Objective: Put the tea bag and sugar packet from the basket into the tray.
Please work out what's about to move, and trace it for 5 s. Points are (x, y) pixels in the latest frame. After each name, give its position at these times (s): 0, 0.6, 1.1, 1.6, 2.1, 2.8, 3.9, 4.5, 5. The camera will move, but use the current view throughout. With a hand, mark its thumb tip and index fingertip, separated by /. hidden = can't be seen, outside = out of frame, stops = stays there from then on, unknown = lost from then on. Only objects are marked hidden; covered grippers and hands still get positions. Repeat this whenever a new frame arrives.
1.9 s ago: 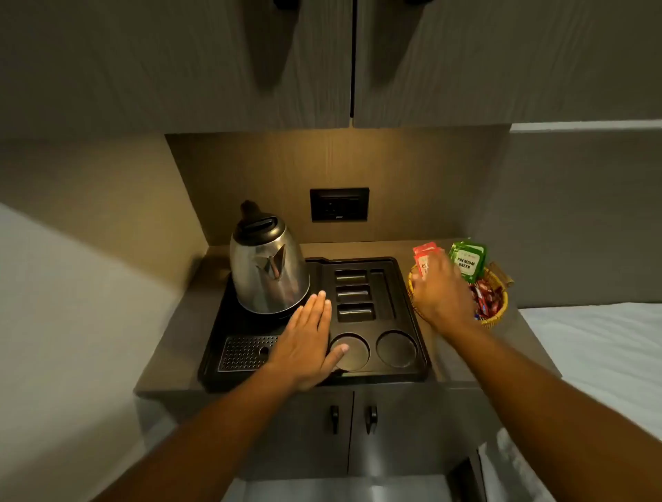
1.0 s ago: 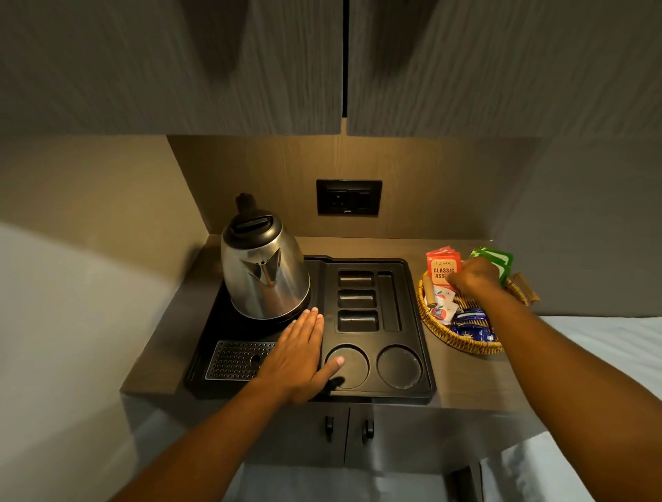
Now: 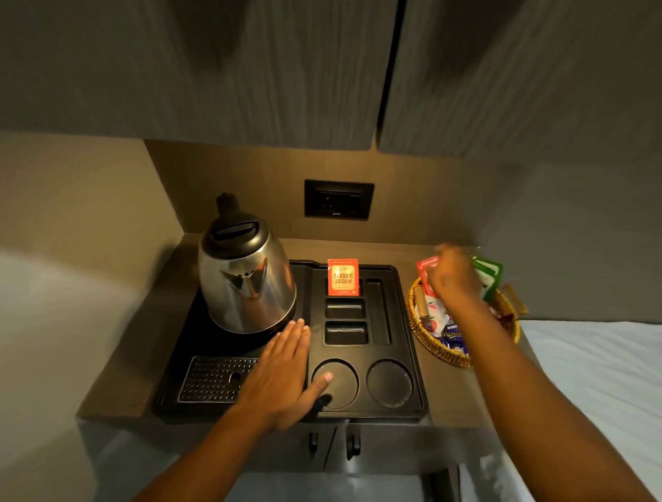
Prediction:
green Premium Green tea bag: (486, 279) (474, 284) (358, 297) (342, 299) stops
white sugar packets: (435, 319) (435, 319) (435, 319) (435, 319) (435, 317) (349, 329) stops
blue sachets: (454, 337) (454, 337) (454, 337) (454, 337) (454, 337) (454, 337) (407, 283) (375, 294) (375, 294)
red-brown coffee sachets: (491, 328) (491, 328) (491, 328) (491, 328) (491, 328) (491, 328) (491, 328) (491, 328) (431, 324)
right hand: (434, 269)/(440, 256) (478, 275)/(487, 272) (359, 287)/(355, 281) (381, 272)/(383, 258) (434, 320)/(437, 316) (355, 322)/(352, 310) (397, 289)/(409, 290) (467, 304)/(476, 302) (464, 305)/(479, 305)

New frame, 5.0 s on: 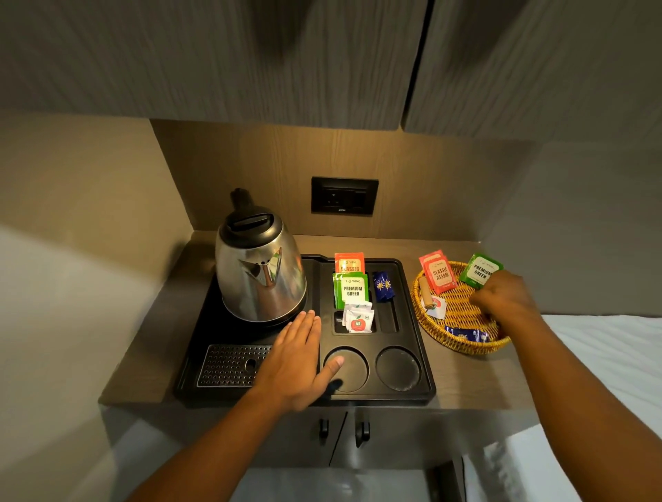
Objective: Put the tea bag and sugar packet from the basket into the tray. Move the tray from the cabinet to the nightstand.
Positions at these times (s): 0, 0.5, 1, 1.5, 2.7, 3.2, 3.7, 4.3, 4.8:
red Classic Assam tea bag: (350, 264) (350, 264) (350, 264) (350, 264) outside hidden hidden hidden hidden
green Premium Green tea bag: (352, 290) (352, 290) (352, 290) (352, 290) outside hidden hidden hidden outside
white sugar packets: (358, 318) (358, 318) (358, 318) (358, 318) outside hidden hidden hidden outside
blue sachets: (383, 287) (383, 287) (383, 287) (383, 287) outside hidden hidden hidden hidden
red-brown coffee sachets: (429, 313) (383, 311) (384, 311) (384, 311) outside hidden hidden hidden hidden
black serving tray: (312, 327) (312, 327) (312, 327) (308, 324) outside hidden hidden hidden outside
steel electric kettle: (260, 264) (260, 264) (260, 264) (260, 264) outside hidden hidden hidden outside
left hand: (341, 354)/(318, 312) (340, 354)/(319, 312) (232, 332)/(229, 325) (208, 294)/(201, 315) (582, 433)/(546, 432) outside unknown
right hand: (469, 295)/(483, 294) (377, 306)/(389, 307) (413, 323)/(420, 334) (407, 310)/(408, 326) outside unknown

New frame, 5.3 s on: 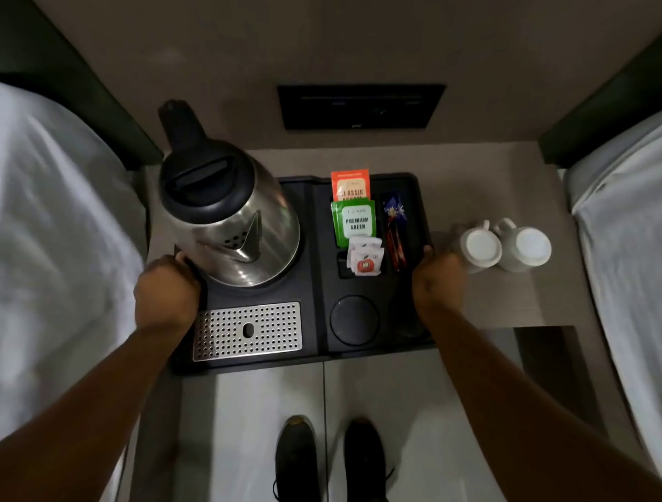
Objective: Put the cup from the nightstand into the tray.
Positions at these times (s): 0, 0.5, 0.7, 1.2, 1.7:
black serving tray: (308, 270) (316, 257) stops
steel electric kettle: (228, 212) (235, 200) stops
white cup: (479, 248) (479, 248) (479, 248) (483, 262) (362, 302)
white cup: (525, 248) (525, 248) (525, 248) (528, 249) (407, 295)
left hand: (174, 275)/(177, 287) (202, 269)/(188, 282) (428, 337)/(402, 298) (484, 290)/(474, 232) (374, 327)/(352, 278)
right hand: (431, 247)/(428, 266) (464, 256)/(466, 254) (515, 272)/(558, 229) (487, 265)/(531, 233) (388, 322)/(419, 275)

